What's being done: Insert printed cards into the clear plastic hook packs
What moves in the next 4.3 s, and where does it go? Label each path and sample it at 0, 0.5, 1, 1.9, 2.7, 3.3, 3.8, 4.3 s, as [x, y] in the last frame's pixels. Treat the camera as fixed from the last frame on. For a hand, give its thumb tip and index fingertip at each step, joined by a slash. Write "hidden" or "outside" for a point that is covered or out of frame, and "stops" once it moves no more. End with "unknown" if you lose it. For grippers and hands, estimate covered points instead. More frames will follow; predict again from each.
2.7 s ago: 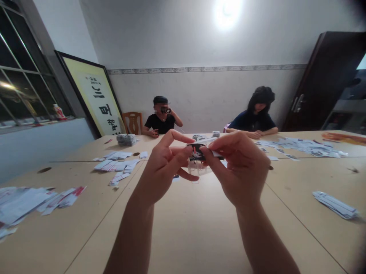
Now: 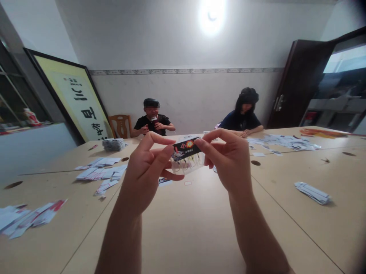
left hand: [181, 144]/[172, 148] [181, 145]/[175, 150] [182, 146]/[176, 151] [176, 145]/[170, 148] [180, 144]/[171, 149] [179, 145]/[173, 150] [181, 144]/[172, 145] [180, 155]/[174, 144]
right hand: [195, 140]/[203, 148] [196, 140]/[204, 149] [195, 141]/[204, 150] [194, 140]/[201, 149] [194, 139]/[201, 149] [194, 138]/[204, 149] [192, 137]/[199, 144] [189, 146]/[187, 142]

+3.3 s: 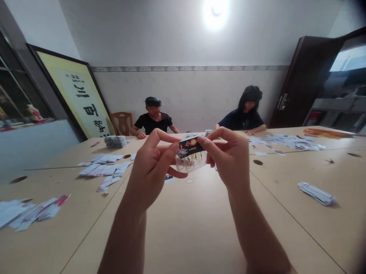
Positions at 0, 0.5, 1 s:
left hand: [183, 143]/[176, 148] [185, 141]/[175, 143] [183, 153]/[176, 142]
right hand: [198, 136]/[207, 147] [196, 135]/[202, 143] [192, 144]/[190, 141]

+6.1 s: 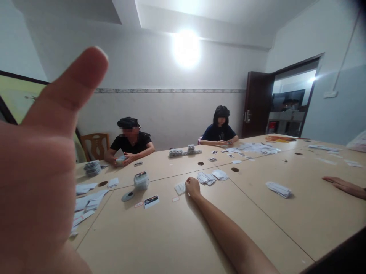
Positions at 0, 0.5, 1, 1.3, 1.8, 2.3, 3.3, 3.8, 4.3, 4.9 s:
black and white printed card: [151, 202] [151, 202] [153, 206] [154, 205] [157, 196] [165, 175] [170, 164] [161, 167] [164, 164] [168, 161]
right hand: [183, 181]/[186, 179] [177, 182]/[178, 179] [158, 211]/[153, 208] [163, 194]/[164, 190] [165, 186]/[166, 185] [165, 173]/[166, 176] [169, 163]/[171, 163] [169, 165]/[171, 165] [170, 163]/[172, 163] [171, 163]/[173, 162]

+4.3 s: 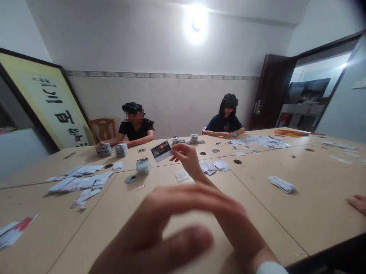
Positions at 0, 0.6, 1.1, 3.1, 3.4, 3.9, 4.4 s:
black and white printed card: [162, 151] [165, 149] [164, 155] [163, 160] [160, 156] [162, 159] [161, 164]
left hand: [195, 242]/[218, 213] [165, 150]/[167, 148] [166, 153]/[169, 155] unknown
right hand: [169, 150]/[171, 151] [169, 150]/[171, 150] [163, 154]/[167, 154] [169, 157]/[171, 158] [167, 155]/[170, 154] [162, 156]/[168, 155] [162, 158]/[166, 157]

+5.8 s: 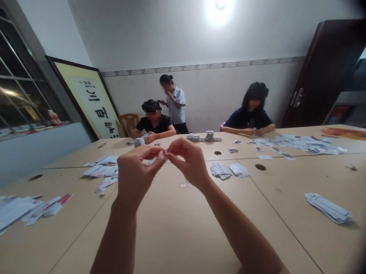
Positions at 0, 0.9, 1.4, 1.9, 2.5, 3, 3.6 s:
black and white printed card: [165, 155] [168, 155] [179, 155] [155, 166] [169, 158] [173, 159] [172, 150]
left hand: [163, 153]/[164, 153] [167, 150]/[172, 155] [207, 270]/[240, 271] unknown
right hand: [163, 156]/[170, 154] [171, 151]/[175, 151] [183, 149]/[184, 148] [158, 162]/[161, 160] [173, 154]/[177, 149] stops

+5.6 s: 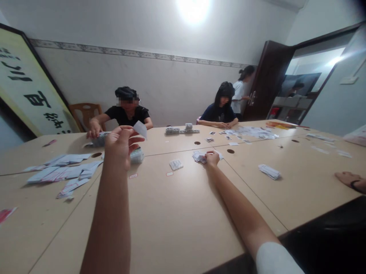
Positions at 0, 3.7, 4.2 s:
black and white printed card: [140, 129] [167, 158] [171, 149]
left hand: [136, 127]/[132, 131] [170, 153]/[170, 154] [176, 157]/[173, 152]

